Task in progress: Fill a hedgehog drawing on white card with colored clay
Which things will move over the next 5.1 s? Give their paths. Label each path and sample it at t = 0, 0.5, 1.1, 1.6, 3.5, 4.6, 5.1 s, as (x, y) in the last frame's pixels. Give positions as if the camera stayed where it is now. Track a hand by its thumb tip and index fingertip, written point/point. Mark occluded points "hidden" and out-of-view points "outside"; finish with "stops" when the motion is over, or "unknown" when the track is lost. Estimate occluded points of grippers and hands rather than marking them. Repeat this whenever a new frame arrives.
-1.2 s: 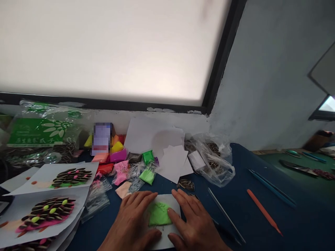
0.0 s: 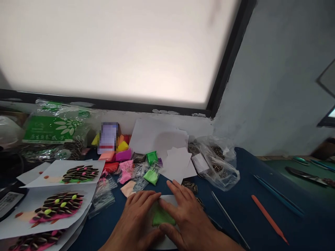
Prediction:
left hand: (162, 226)/(162, 197) (154, 228)/(161, 196) (156, 226)/(162, 196) (156, 223)/(161, 196) (130, 224)/(140, 212) (125, 171)/(128, 170) (132, 155)/(140, 155)
right hand: (159, 226)/(156, 199) (165, 223)/(162, 198) (169, 227)/(169, 195) (172, 245)/(170, 204) unknown

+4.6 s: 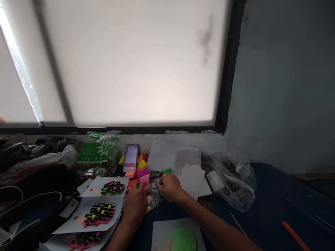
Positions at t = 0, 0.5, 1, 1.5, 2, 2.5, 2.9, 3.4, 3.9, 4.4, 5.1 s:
small clear bag of brown clay: (153, 185) (158, 185) (163, 199) (167, 201) (170, 201) (172, 199) (170, 197) (170, 202) stops
left hand: (144, 187)/(147, 187) (150, 172)/(156, 172) (164, 193)/(161, 189) (168, 192)/(165, 186) (175, 195)/(169, 197) (176, 197)/(170, 198) (169, 190)/(167, 188) (169, 200)/(167, 196) (172, 197)/(169, 203) (168, 194)/(165, 200) (170, 197)/(168, 194)
right hand: (155, 180)/(156, 176) (168, 182)/(171, 188) (166, 197)/(170, 205) (170, 196)/(175, 199) (169, 194)/(177, 200) (171, 189)/(173, 191) (171, 190)/(171, 194) (170, 191)/(174, 200) (170, 195)/(175, 205) (171, 200)/(174, 200) (170, 200)/(170, 204)

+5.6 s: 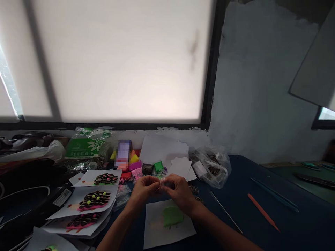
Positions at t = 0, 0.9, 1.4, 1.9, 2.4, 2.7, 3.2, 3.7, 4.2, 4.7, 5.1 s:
small clear bag of brown clay: (160, 185) (160, 186) (159, 187) (147, 190) (150, 200) (147, 198) (147, 200) stops
left hand: (163, 182)/(159, 182) (162, 181)/(158, 181) (163, 183)/(159, 182) (154, 169)/(155, 179) (163, 178)/(157, 190) (162, 178)/(157, 185) (163, 179)/(157, 191) (163, 179)/(157, 191) (163, 179)/(157, 191) (163, 179)/(158, 191) (163, 181)/(161, 189)
right hand: (160, 187)/(158, 188) (164, 186)/(162, 189) (162, 184)/(160, 187) (167, 179)/(164, 183) (159, 180)/(158, 178) (161, 181)/(161, 180) (158, 183)/(156, 185) (160, 183)/(160, 186) (162, 184)/(159, 184) (162, 185)/(159, 186) (164, 185)/(161, 187)

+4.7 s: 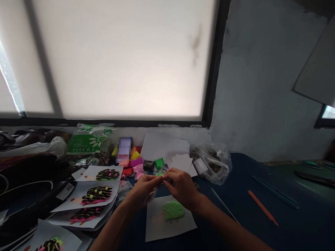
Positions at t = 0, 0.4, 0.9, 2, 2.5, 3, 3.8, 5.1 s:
small clear bag of brown clay: (150, 196) (150, 197) (150, 195) (143, 193) (142, 193) (142, 196) (144, 199) (145, 199)
small piece of brown clay: (163, 178) (163, 179) (167, 176) (161, 184) (157, 199) (154, 208) (149, 212) hidden
left hand: (165, 175)/(160, 186) (165, 177)/(162, 185) (163, 179)/(163, 178) (157, 177)/(154, 184) (155, 174)/(150, 184) (157, 181)/(154, 181) (157, 186)/(154, 188) (158, 187)/(155, 188)
right hand: (163, 181)/(160, 182) (166, 181)/(162, 183) (171, 177)/(166, 178) (161, 183)/(162, 188) (156, 198)/(163, 209) (156, 208)/(154, 212) (151, 213)/(149, 217) (155, 216)/(151, 220)

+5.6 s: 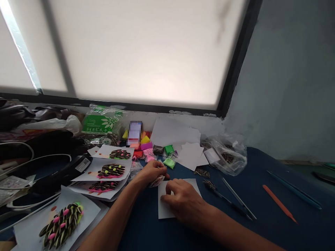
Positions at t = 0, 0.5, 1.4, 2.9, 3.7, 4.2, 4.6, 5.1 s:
small clear bag of brown clay: (157, 181) (157, 181) (160, 183) (167, 172) (165, 164) (172, 161) (171, 160) (174, 161)
left hand: (170, 171)/(166, 172) (171, 171)/(166, 172) (170, 171)/(166, 172) (172, 155)/(168, 169) (164, 149)/(161, 158) (175, 157)/(170, 158) (174, 156)/(170, 156) (178, 161)/(173, 160)
right hand: (170, 198)/(166, 204) (169, 196)/(167, 203) (173, 198)/(166, 201) (168, 163)/(168, 167) (164, 170)/(163, 174) (172, 162)/(171, 166) (174, 163)/(174, 168) (172, 162)/(175, 161)

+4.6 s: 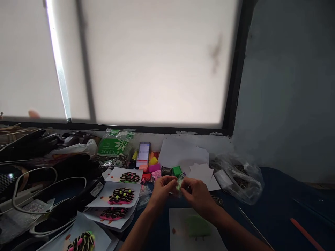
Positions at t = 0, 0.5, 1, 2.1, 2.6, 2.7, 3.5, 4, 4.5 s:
black clay packet: (166, 171) (166, 171) (166, 171) (166, 171) (165, 174) (165, 172) (170, 178) (168, 180) (162, 177)
left hand: (181, 180)/(178, 180) (185, 186)/(180, 184) (184, 186)/(177, 186) (161, 191)/(167, 188) (160, 191)/(164, 181) (159, 191)/(163, 180) (171, 176)/(168, 173) (166, 182)/(169, 175) (160, 183)/(166, 173)
right hand: (181, 188)/(182, 194) (179, 187)/(183, 185) (178, 187)/(179, 187) (168, 177)/(168, 172) (164, 175)/(165, 169) (165, 175)/(166, 168) (181, 186)/(179, 176) (184, 195)/(180, 193) (187, 189)/(182, 190)

